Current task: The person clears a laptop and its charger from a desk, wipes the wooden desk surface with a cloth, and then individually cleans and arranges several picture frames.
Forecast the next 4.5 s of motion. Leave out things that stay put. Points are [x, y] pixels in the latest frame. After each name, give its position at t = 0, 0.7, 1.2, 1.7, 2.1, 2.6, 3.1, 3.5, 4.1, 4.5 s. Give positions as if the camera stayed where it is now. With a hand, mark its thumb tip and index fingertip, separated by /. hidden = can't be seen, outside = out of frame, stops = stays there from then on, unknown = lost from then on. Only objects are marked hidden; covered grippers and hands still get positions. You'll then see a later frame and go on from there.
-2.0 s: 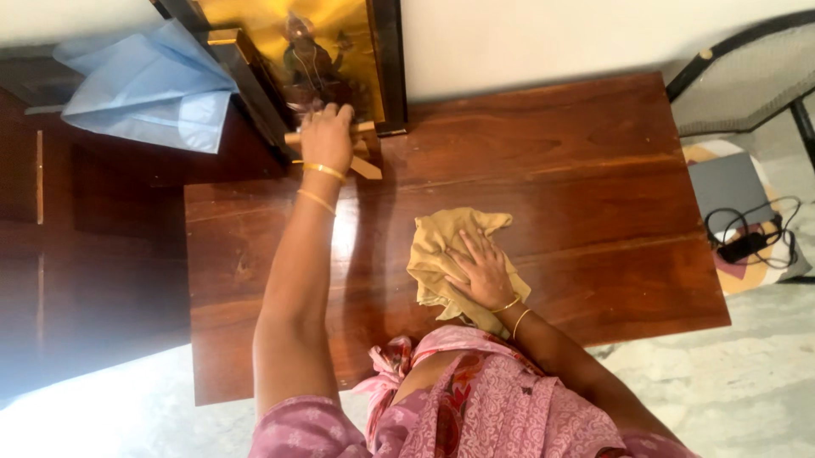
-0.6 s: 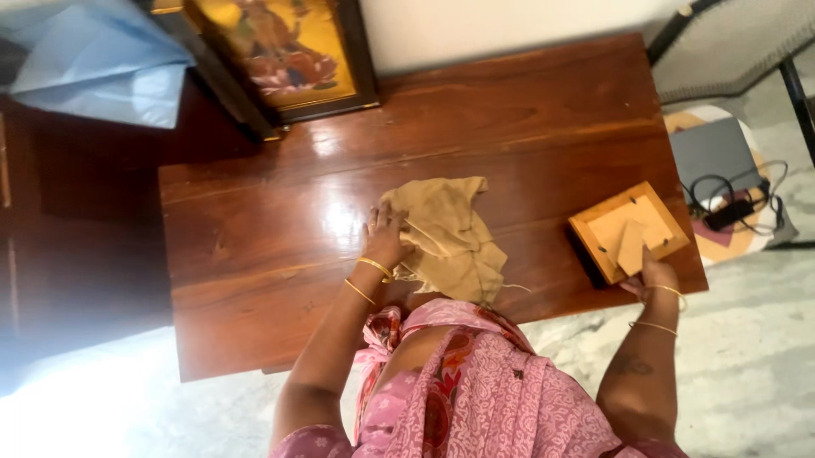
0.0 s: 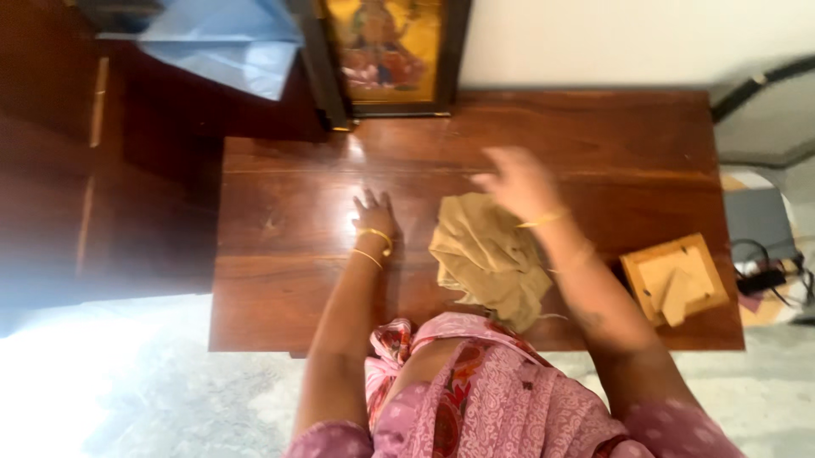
tan wiping cloth: [489, 257] [489, 257] [489, 257] [489, 257] [464, 261] [473, 262] [507, 252] [512, 259] [511, 252] [529, 248]
light blue plastic cover: [227, 41] outside [374, 9] [730, 266] [786, 288] [760, 222] stops
blue frame with red and gold plaque: [223, 108] [223, 108] [223, 108] [223, 108] [223, 108] [223, 108] [223, 108] [243, 97] [244, 129] [389, 227]
left hand: [393, 224]/[382, 189] [406, 226]/[396, 182] [409, 223]/[396, 184] [472, 228]/[470, 189] [486, 264]/[486, 212] [486, 254]/[477, 215] [293, 130]/[263, 85] [241, 94]/[223, 49] [249, 130]/[241, 109] [380, 228]/[398, 209]
right hand: [479, 178]/[489, 149] [266, 7]/outside [439, 40]/[455, 27] [732, 295]/[736, 298] [789, 302]/[778, 302] [607, 229]/[631, 218] [455, 232]/[478, 206] [462, 237]/[481, 213] [463, 233]/[481, 211] [525, 222]/[528, 210]

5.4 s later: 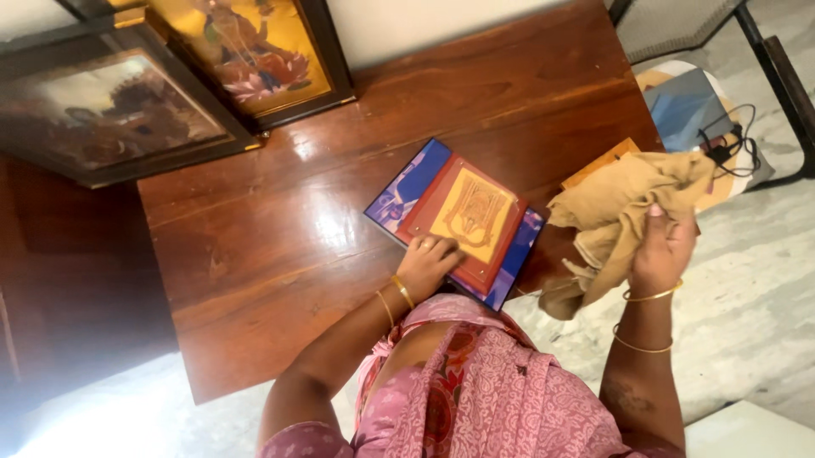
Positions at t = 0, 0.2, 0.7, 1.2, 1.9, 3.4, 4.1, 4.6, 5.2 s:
tan wiping cloth: [618, 219] [574, 212] [487, 228] [444, 214] [360, 228] [533, 272] [548, 288] [536, 222] [449, 238]
blue frame with red and gold plaque: [458, 223] [461, 218] [444, 198] [390, 190] stops
black framed chariot picture: [108, 108] [108, 108] [108, 108] [108, 108] [97, 98] [488, 133] [479, 184] [443, 173] [443, 173]
black framed golden goddess picture: [248, 51] [248, 51] [248, 51] [248, 51] [248, 51] [248, 51] [248, 51] [248, 51] [252, 1]
left hand: [448, 265]/[462, 253] [456, 265]/[470, 251] [462, 267]/[478, 250] [243, 97]/[207, 56] [127, 77]/[88, 36] [425, 89]/[408, 89] [415, 154]/[409, 157] [369, 133]/[364, 126] outside
right hand: [653, 203]/[666, 180] [595, 201]/[612, 182] [505, 205]/[501, 188] [462, 192]/[459, 177] [373, 214]/[372, 199] [554, 220]/[548, 214] [554, 240]/[549, 241] [564, 182]/[561, 175] [461, 202]/[464, 185]

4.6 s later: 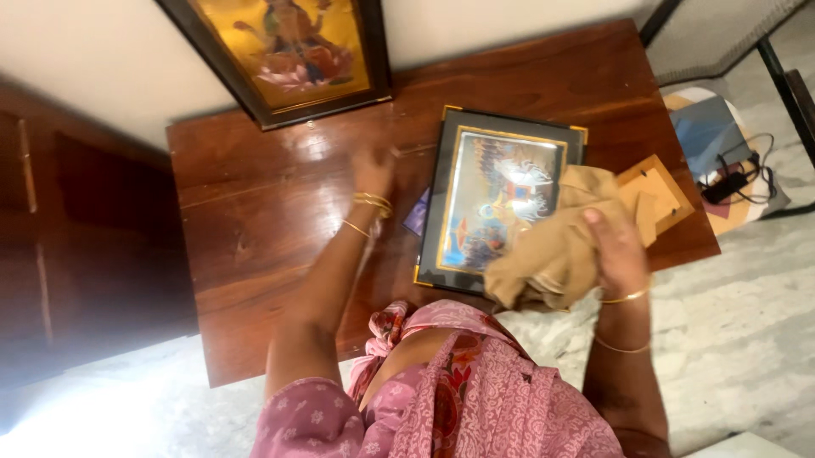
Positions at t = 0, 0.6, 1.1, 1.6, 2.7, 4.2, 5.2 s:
tan wiping cloth: [560, 244] [499, 263] [466, 253] [455, 262] [435, 196] [285, 117] [341, 112]
black framed golden goddess picture: [293, 45] [291, 19] [290, 53] [148, 171] [167, 277] [118, 147] [150, 210]
left hand: [393, 149]/[388, 141] outside [200, 30]/[175, 24] [49, 211]/outside [51, 327]/[48, 323] outside/[11, 161] [0, 257]/[23, 200]
right hand: [589, 207]/[585, 200] [485, 221]/[487, 204] [452, 216]/[452, 191] [453, 218]/[448, 203] [376, 173]/[384, 141] [255, 110]/[219, 88] [284, 84]/[271, 63]

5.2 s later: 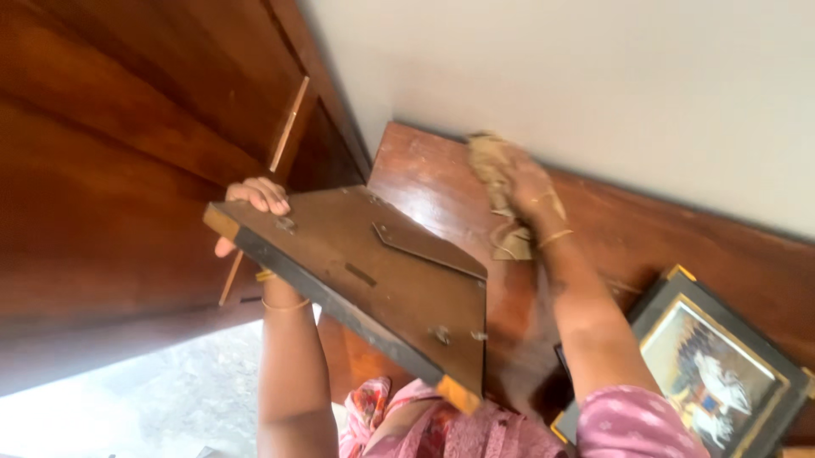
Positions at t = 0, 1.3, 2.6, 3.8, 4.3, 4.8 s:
tan wiping cloth: [500, 191] [505, 348] [505, 348] [499, 332] [400, 115] [422, 198]
black framed golden goddess picture: [363, 280] [380, 314] [477, 120] [472, 114] stops
left hand: [220, 254]/[262, 209] [248, 256]/[281, 218] [364, 9]/[376, 40] [395, 279]/[362, 246] [397, 280]/[373, 252] [400, 284]/[377, 250]
right hand: [499, 178]/[497, 152] [493, 292]/[485, 269] [583, 138]/[559, 125] [497, 348]/[496, 317] [411, 106]/[402, 47] [404, 201]/[403, 186]

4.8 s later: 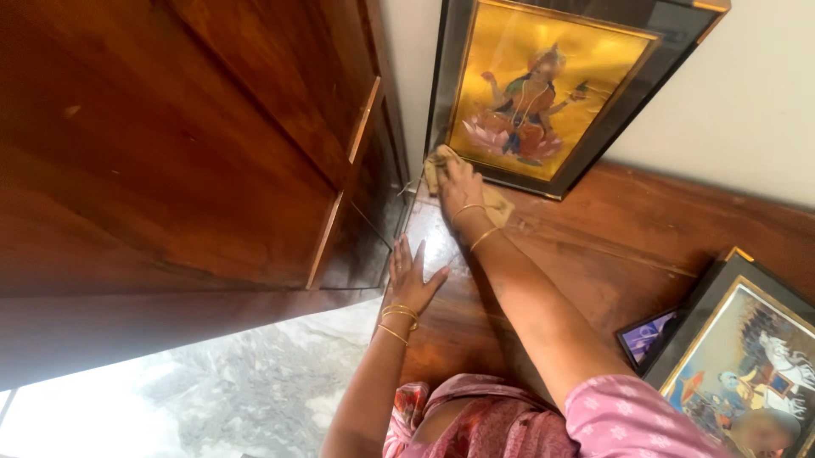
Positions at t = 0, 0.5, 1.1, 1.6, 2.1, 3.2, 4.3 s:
tan wiping cloth: [461, 187] [558, 257] [573, 239] [573, 239] [573, 239] [492, 313] [473, 303]
black framed chariot picture: [751, 375] [751, 375] [751, 375] [751, 375] [751, 375] [751, 375] [675, 350]
black framed golden goddess picture: [537, 95] [537, 95] [551, 76] [498, 51] [487, 52] [455, 57] [455, 57]
left hand: [447, 271]/[419, 239] [438, 241]/[406, 214] [452, 74]/[431, 66] [403, 63]/[388, 59] [388, 55]/[384, 66] [451, 274]/[443, 247] [586, 336]/[560, 331]
right hand: [446, 190]/[443, 175] [554, 227]/[573, 200] [575, 151]/[595, 146] [541, 122]/[555, 114] [535, 128]/[549, 118] [505, 320]/[515, 285] [729, 375]/[720, 368]

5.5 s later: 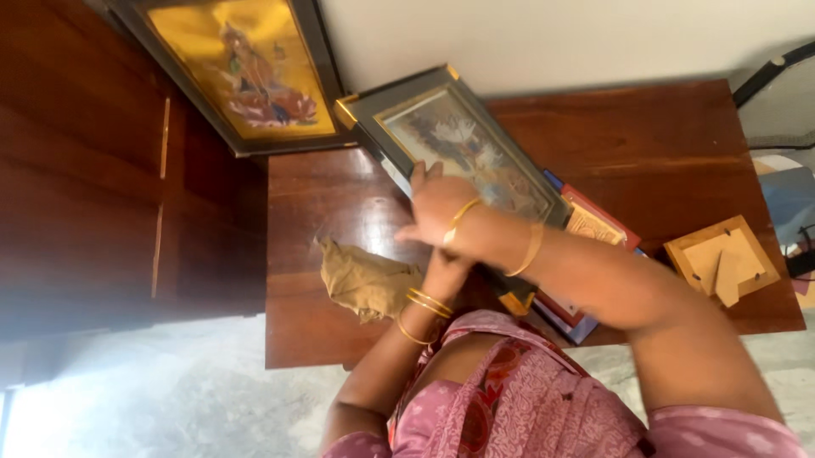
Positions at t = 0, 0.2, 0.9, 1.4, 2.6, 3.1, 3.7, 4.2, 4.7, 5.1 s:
tan wiping cloth: [367, 281] [367, 281] [367, 281] [367, 281] [367, 281] [360, 284] [449, 254] [607, 255] [581, 255] [575, 248]
blue frame with red and gold plaque: [588, 242] [588, 242] [588, 242] [588, 242] [588, 242] [588, 242] [588, 242] [599, 270] [629, 289] [605, 286]
black framed chariot picture: [456, 172] [467, 172] [461, 92] [439, 54] [435, 74] [428, 70] [421, 104] stops
left hand: [478, 250]/[462, 219] [481, 228]/[483, 213] [447, 184]/[430, 178] [410, 159]/[407, 153] [307, 274]/[306, 261] [353, 281]/[315, 262] [422, 242]/[417, 232] [481, 269]/[471, 257] [480, 276]/[466, 269] [472, 288]/[456, 284]
right hand: [404, 235]/[425, 160] [419, 186]/[418, 157] [478, 60]/[458, 30] [444, 42]/[423, 18] [510, 103]/[546, 71] [490, 104]/[525, 82] [491, 248]/[484, 229] [621, 263]/[631, 239] [562, 290]/[575, 243] [559, 267]/[584, 220]

